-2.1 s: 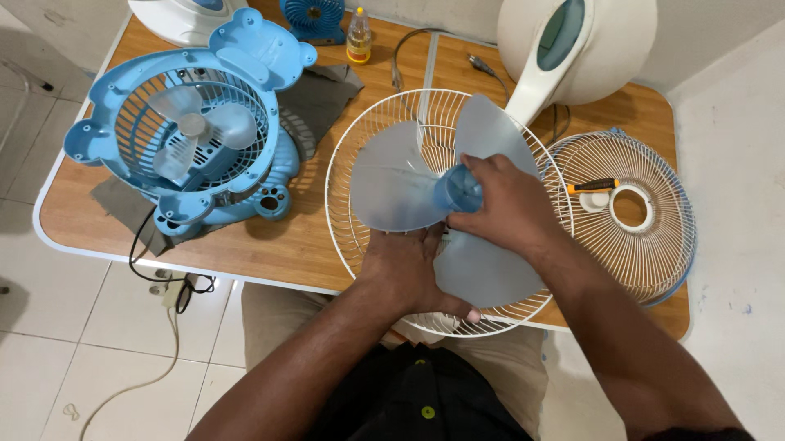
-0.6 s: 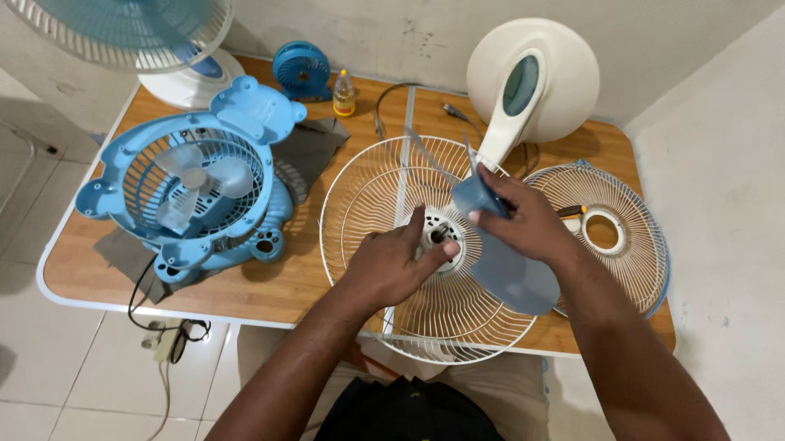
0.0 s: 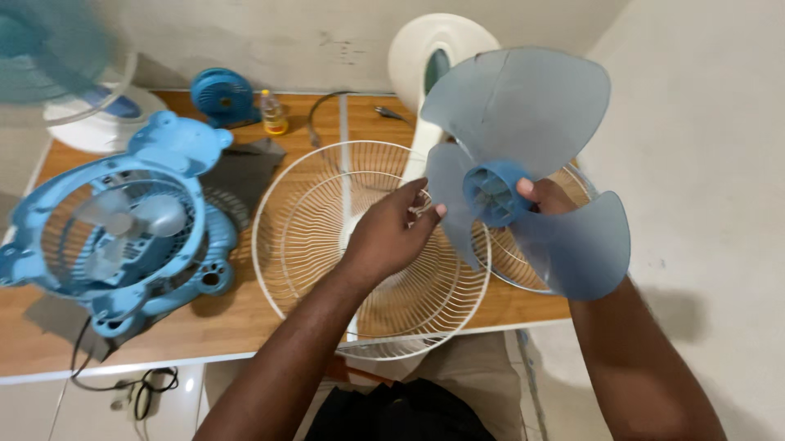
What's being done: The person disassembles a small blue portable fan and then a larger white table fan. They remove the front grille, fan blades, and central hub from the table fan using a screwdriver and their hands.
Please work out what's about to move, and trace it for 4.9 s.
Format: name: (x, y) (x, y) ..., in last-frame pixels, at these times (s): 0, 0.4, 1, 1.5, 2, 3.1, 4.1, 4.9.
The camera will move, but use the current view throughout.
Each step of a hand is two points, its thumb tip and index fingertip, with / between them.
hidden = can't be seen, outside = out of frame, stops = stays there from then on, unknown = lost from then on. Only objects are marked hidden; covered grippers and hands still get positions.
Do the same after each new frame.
translucent blue three-blade fan propeller: (503, 191) (609, 182) (574, 220) (565, 221) (549, 212) stops
orange and black screwdriver: (500, 189) (500, 189) (491, 194) (486, 197) (437, 217) (445, 217) hidden (506, 244)
left hand: (445, 206)/(423, 177) (481, 153)/(474, 154) (534, 234)/(515, 200) (505, 251)/(494, 235) (509, 264)/(495, 245) (392, 238)/(373, 213) (381, 243)/(373, 232) (361, 268)/(354, 240)
right hand: (521, 171)/(493, 170) (588, 177)/(600, 156) (563, 252)/(569, 197) (556, 252)/(543, 205) (568, 235)/(535, 198) (433, 250)/(424, 223) (464, 289)/(451, 277) (504, 251)/(503, 230)

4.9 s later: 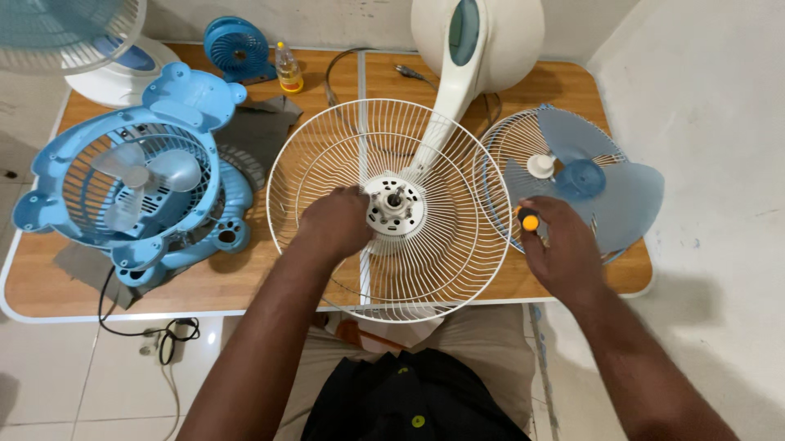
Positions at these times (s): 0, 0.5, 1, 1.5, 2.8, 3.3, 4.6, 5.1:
orange and black screwdriver: (529, 222) (459, 203) (456, 201) (440, 213) (406, 193) (250, 165) hidden (285, 218)
left hand: (371, 238)/(364, 209) (373, 266)/(367, 226) (371, 272)/(370, 232) (374, 272)/(371, 231) (384, 217)/(387, 202) (261, 190)/(256, 184) (352, 230)/(325, 191) (394, 276)/(361, 196)
right hand: (525, 229)/(527, 206) (450, 214)/(457, 198) (448, 209)/(456, 191) (429, 222)/(438, 202) (398, 206)/(405, 189) (386, 235)/(415, 196) (385, 229)/(413, 210) (389, 233)/(410, 211)

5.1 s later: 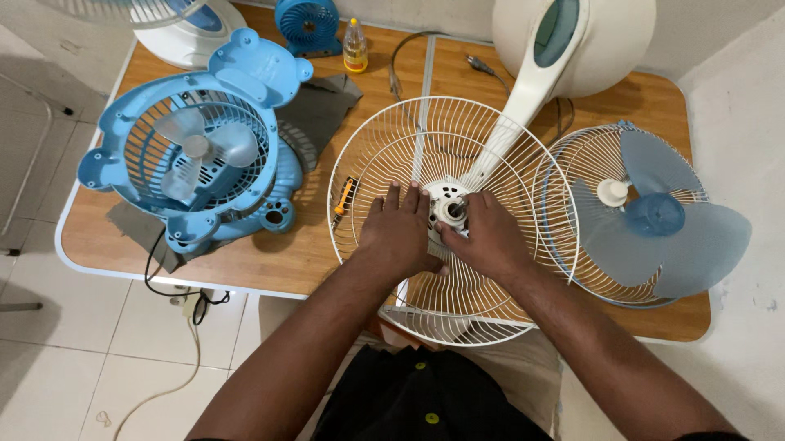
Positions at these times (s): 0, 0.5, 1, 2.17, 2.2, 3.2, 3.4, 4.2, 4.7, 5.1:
left hand: (445, 275)/(422, 189) (447, 275)/(421, 190) (448, 274)/(432, 195) (448, 279)/(429, 203) (448, 279)/(429, 203) (448, 284)/(431, 203) (448, 282)/(430, 206) (430, 210)/(449, 188) (435, 226)/(440, 197) (434, 224)/(435, 203)
right hand: (443, 230)/(468, 211) (448, 230)/(462, 199) (464, 231)/(448, 196) (462, 237)/(452, 201) (462, 236)/(452, 200) (449, 238)/(464, 207) (450, 239)/(461, 205) (458, 232)/(470, 213) (462, 234)/(467, 221) (470, 227)/(460, 206)

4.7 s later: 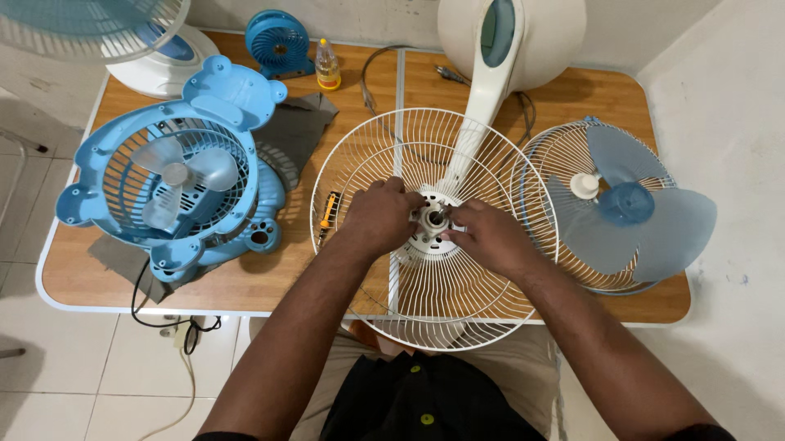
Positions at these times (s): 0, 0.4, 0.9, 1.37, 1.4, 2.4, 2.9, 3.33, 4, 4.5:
right hand: (444, 238)/(449, 224) (452, 230)/(441, 210) (450, 241)/(451, 214) (449, 238)/(448, 213) (450, 237)/(447, 213) (452, 234)/(446, 209) (447, 242)/(453, 217) (456, 234)/(443, 202) (454, 234)/(452, 212) (447, 239)/(449, 211)

